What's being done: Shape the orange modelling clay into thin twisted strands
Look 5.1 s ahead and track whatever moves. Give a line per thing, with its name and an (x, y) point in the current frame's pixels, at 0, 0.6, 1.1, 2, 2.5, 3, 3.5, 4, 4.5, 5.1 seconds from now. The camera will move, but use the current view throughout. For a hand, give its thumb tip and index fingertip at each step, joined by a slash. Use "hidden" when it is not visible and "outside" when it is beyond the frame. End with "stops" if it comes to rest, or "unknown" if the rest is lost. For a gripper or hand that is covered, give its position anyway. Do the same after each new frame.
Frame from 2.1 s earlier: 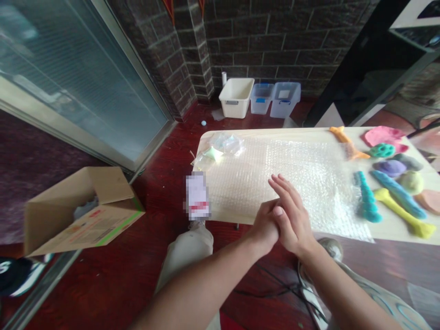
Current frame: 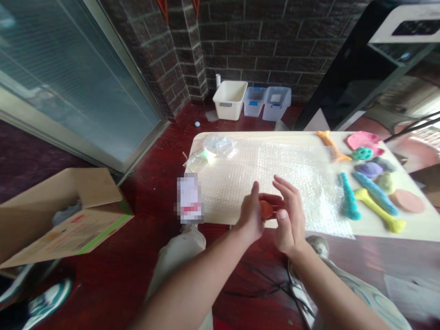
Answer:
orange modelling clay ball: (266, 210) (262, 194) (282, 205) (287, 205) (259, 204) (277, 205) (295, 205) (259, 199) (289, 202) (261, 207)
left hand: (256, 180)/(273, 199) (257, 177)/(267, 184) (254, 181)/(261, 177) (263, 187)/(270, 192) (263, 183)/(264, 198) (307, 226)/(304, 200) (261, 186)/(273, 194) (259, 179)/(265, 203) (289, 205)/(291, 186) (249, 179)/(268, 189)
right hand: (282, 211)/(273, 184) (287, 190)/(269, 193) (281, 185)/(275, 191) (283, 188)/(282, 202) (284, 199)/(274, 189) (298, 189)/(272, 198) (278, 192)/(279, 207) (289, 192)/(273, 192) (292, 183)/(282, 199) (263, 210)/(257, 186)

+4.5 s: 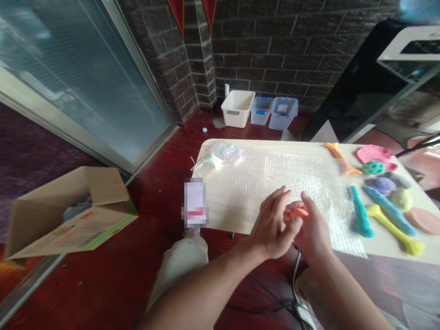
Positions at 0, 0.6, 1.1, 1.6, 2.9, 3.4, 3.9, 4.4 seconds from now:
orange modelling clay ball: (298, 213) (269, 215) hidden hidden (306, 214) (257, 205) (299, 219) (263, 210)
left hand: (298, 215)/(299, 196) (257, 186)/(275, 198) unknown
right hand: (301, 194)/(290, 209) (270, 219)/(265, 194) (276, 227)/(267, 199) (279, 220)/(275, 192) (315, 193)/(301, 210) (290, 206)/(284, 190) (299, 196)/(283, 208) (292, 212)/(286, 191)

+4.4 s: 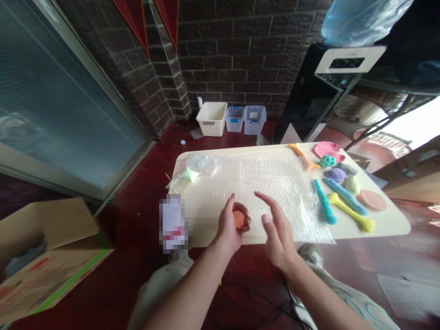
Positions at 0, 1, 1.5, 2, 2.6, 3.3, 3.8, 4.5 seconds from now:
orange modelling clay ball: (239, 219) (242, 220) (244, 220) (245, 219) (247, 217) (240, 215) (236, 214) (270, 221)
left hand: (238, 194)/(243, 210) (240, 200)/(260, 204) (243, 198)/(256, 203) unknown
right hand: (262, 216)/(255, 196) (246, 219)/(239, 215) (258, 220)/(253, 194) (246, 226)/(237, 203) (262, 204)/(248, 210) (259, 205)/(255, 215) (270, 206)/(259, 200) (272, 196)/(264, 206)

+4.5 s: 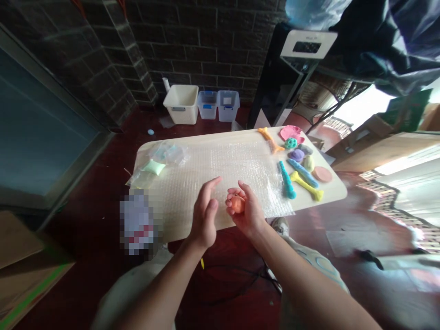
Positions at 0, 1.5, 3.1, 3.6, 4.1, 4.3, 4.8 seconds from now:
orange modelling clay ball: (238, 204) (211, 202) (224, 205) (241, 196) (245, 203) (219, 216) (206, 208)
left hand: (218, 196)/(223, 181) (205, 184)/(216, 194) (229, 204)/(234, 198) (208, 193)/(208, 183) (196, 204)/(206, 208) (207, 194)/(219, 204) (212, 186)/(207, 199)
right hand: (239, 180)/(232, 191) (235, 187)/(225, 189) (231, 191)/(222, 200) (235, 183)/(237, 185) (242, 180)/(236, 196) (224, 203)/(210, 205) (240, 191)/(234, 194)

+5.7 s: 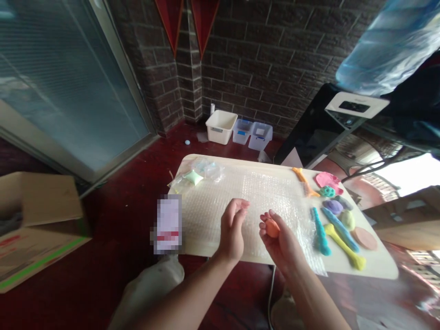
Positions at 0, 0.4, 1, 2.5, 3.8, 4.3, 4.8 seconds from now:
orange modelling clay ball: (272, 228) (276, 235) (248, 226) (281, 241) (261, 218) (267, 219) (270, 222)
left hand: (246, 211)/(252, 210) (257, 221)/(266, 232) (252, 207)/(258, 217) (261, 228)/(260, 211) (260, 210)/(267, 211) (262, 211)/(273, 220) (264, 215)/(271, 223)
right hand: (269, 211)/(269, 215) (271, 212)/(271, 229) (275, 219)/(266, 213) (284, 212)/(273, 228) (264, 232)/(263, 212) (267, 227)/(265, 215) (270, 231)/(266, 212)

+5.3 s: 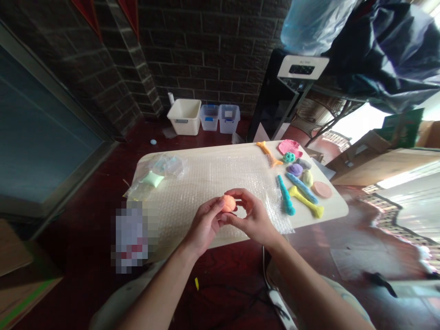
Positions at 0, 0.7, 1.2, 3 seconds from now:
orange modelling clay ball: (229, 204) (226, 205) (225, 208) (221, 234)
left hand: (225, 200)/(231, 204) (224, 203)/(231, 198) (221, 201)/(229, 195) (207, 201)/(232, 198)
right hand: (223, 216)/(226, 195) (225, 214)/(221, 195) (222, 218)/(220, 200) (209, 233)/(200, 211)

